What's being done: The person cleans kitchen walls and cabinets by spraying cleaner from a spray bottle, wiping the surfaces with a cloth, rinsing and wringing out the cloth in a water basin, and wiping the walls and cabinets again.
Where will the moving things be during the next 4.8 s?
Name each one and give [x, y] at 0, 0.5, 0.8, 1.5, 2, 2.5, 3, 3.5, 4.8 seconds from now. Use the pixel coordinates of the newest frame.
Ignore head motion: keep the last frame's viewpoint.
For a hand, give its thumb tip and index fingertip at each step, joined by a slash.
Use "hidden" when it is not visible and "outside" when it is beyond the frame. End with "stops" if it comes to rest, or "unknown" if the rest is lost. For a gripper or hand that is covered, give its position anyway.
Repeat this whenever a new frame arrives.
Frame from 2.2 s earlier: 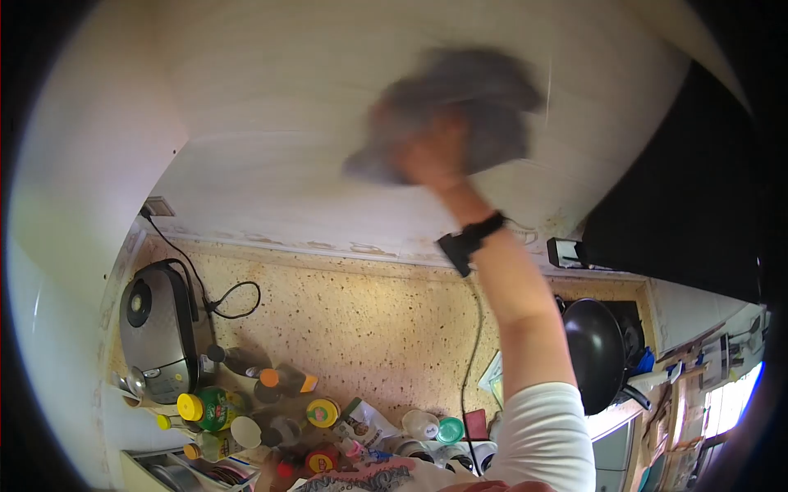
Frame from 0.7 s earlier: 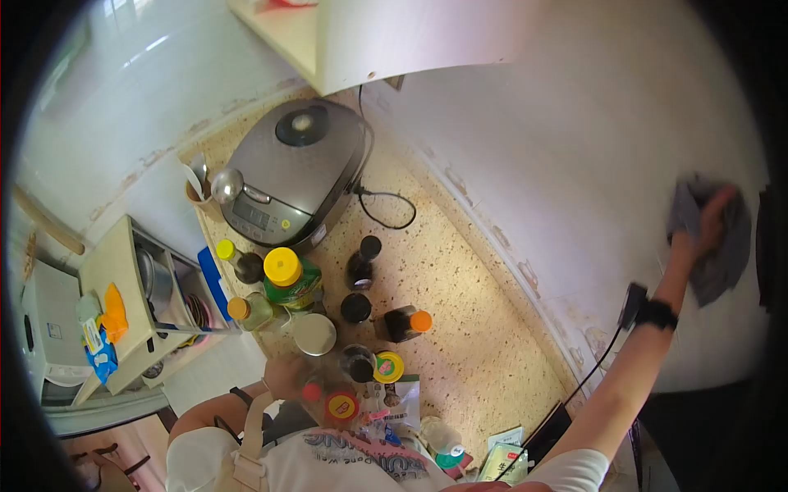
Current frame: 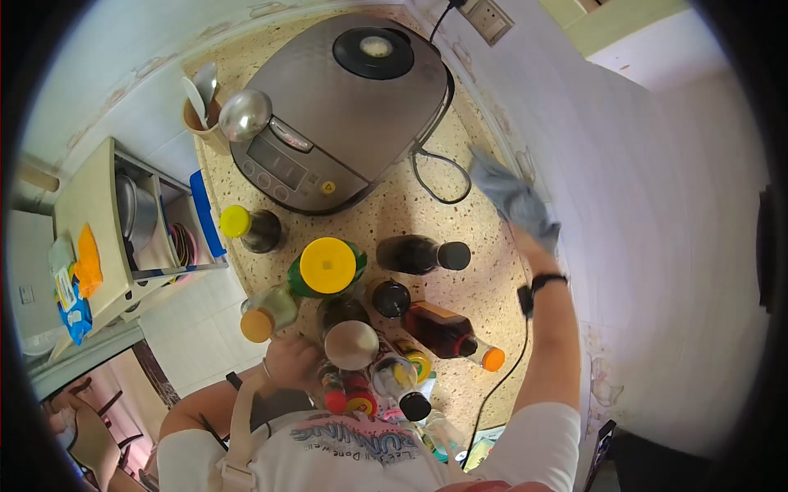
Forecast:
grey cleaning cloth: [515, 200] hidden [677, 285] [704, 403] [586, 389] [678, 345] hidden hidden [715, 110]
left hand: [319, 377]/[318, 355] [320, 371]/[325, 352] [321, 368]/[321, 357] [320, 375]/[322, 351] [319, 375]/[315, 351] [329, 395]/[324, 360] [323, 381]/[334, 353] [326, 379]/[337, 351] [320, 385]/[332, 355]

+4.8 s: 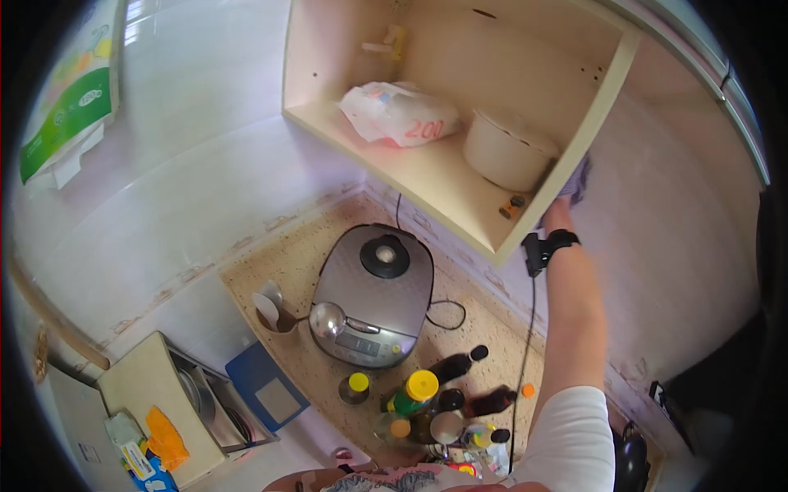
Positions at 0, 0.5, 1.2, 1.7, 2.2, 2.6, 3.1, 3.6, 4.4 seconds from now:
grey cleaning cloth: [576, 180] [486, 284] [619, 375] [579, 461] [711, 106] [659, 130] [677, 154] hidden hidden
left hand: [428, 473]/[425, 454] [427, 482]/[427, 455] [430, 472]/[421, 458] [615, 455]/[615, 429] [740, 144]/[732, 116] [681, 135]/[676, 124] [699, 162]/[694, 154] unknown
right hand: [575, 150]/[573, 144] [531, 232]/[523, 213] [679, 322]/[664, 296] [590, 480]/[613, 462] [661, 480]/[688, 455] outside/[676, 487] unknown

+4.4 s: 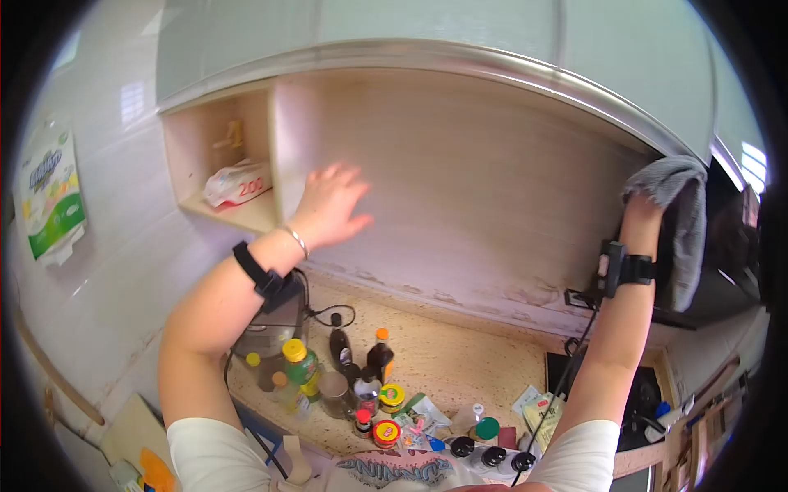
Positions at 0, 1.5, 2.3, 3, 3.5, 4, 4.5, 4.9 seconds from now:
grey cleaning cloth: [677, 203] [505, 123] [562, 129] [414, 107] [362, 116] [295, 205] [378, 222] [335, 97]
left hand: [363, 218]/[364, 187] [300, 181]/[299, 173] [302, 186]/[297, 179] [301, 188]/[298, 178] [274, 208]/[272, 182] [245, 197]/[230, 161] [320, 193]/[317, 161] [312, 198]/[312, 163]
right hand: [636, 190]/[642, 186] [504, 116]/[503, 114] [540, 117]/[544, 116] [416, 103]/[419, 103] [332, 96]/[337, 85] [263, 189]/[273, 167] [376, 216]/[384, 202] [312, 111]/[319, 100]

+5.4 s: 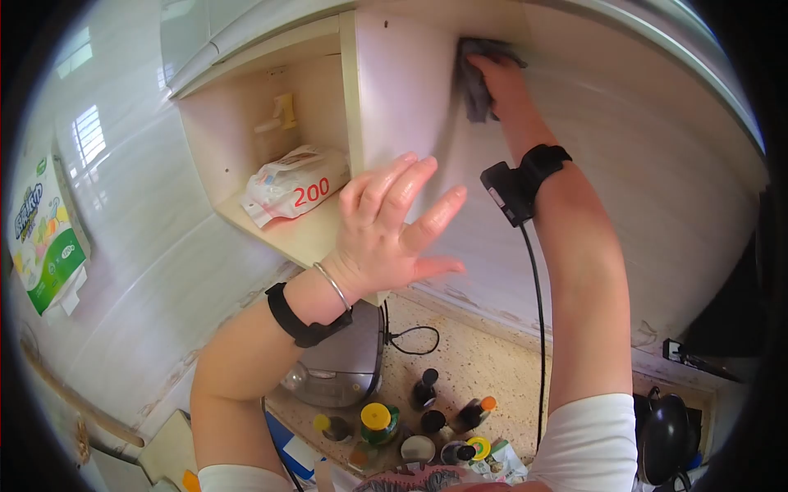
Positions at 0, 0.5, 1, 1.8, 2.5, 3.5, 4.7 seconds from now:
grey cleaning cloth: [483, 74] [592, 100] [608, 108] hidden [745, 237] [735, 232] [638, 349]
left hand: [465, 264]/[457, 191] [451, 234]/[463, 184] [439, 218]/[450, 170] [436, 226]/[447, 181] [431, 220]/[445, 179] [444, 194]/[460, 156] [435, 197]/[447, 167]
right hand: [470, 54]/[468, 55] [574, 85]/[577, 70] [610, 90]/[601, 84] unknown

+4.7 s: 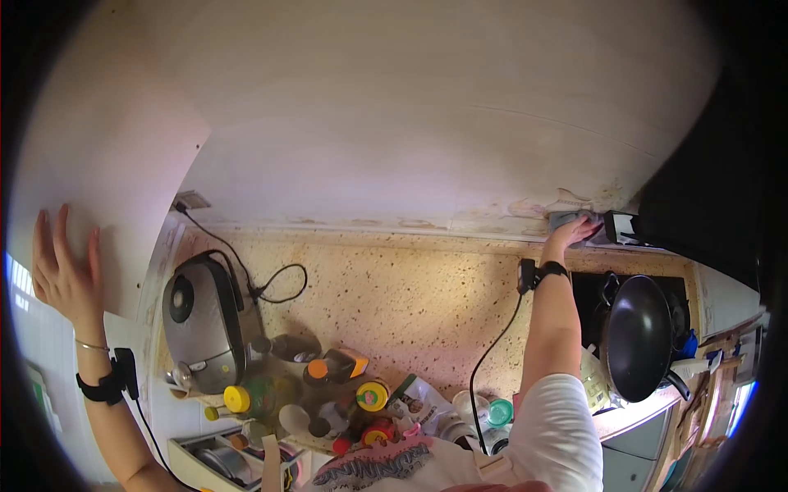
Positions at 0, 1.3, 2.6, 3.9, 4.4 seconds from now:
grey cleaning cloth: [571, 223] [319, 226] [263, 235] [436, 266] [561, 251]
left hand: [83, 225]/[62, 205] [72, 241]/[55, 228] [80, 280]/[66, 269] [105, 233]/[70, 223] [115, 232]/[77, 211]
right hand: [584, 215]/[597, 223] [333, 239]/[322, 235] [283, 239]/[265, 237] [445, 279]/[443, 262] [574, 249]/[579, 249]

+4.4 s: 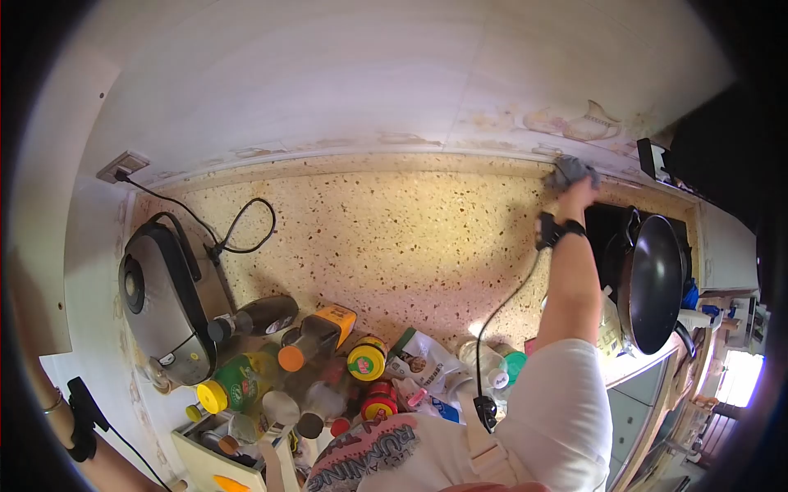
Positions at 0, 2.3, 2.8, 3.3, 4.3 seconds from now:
grey cleaning cloth: [571, 176] hidden hidden [601, 436] outside

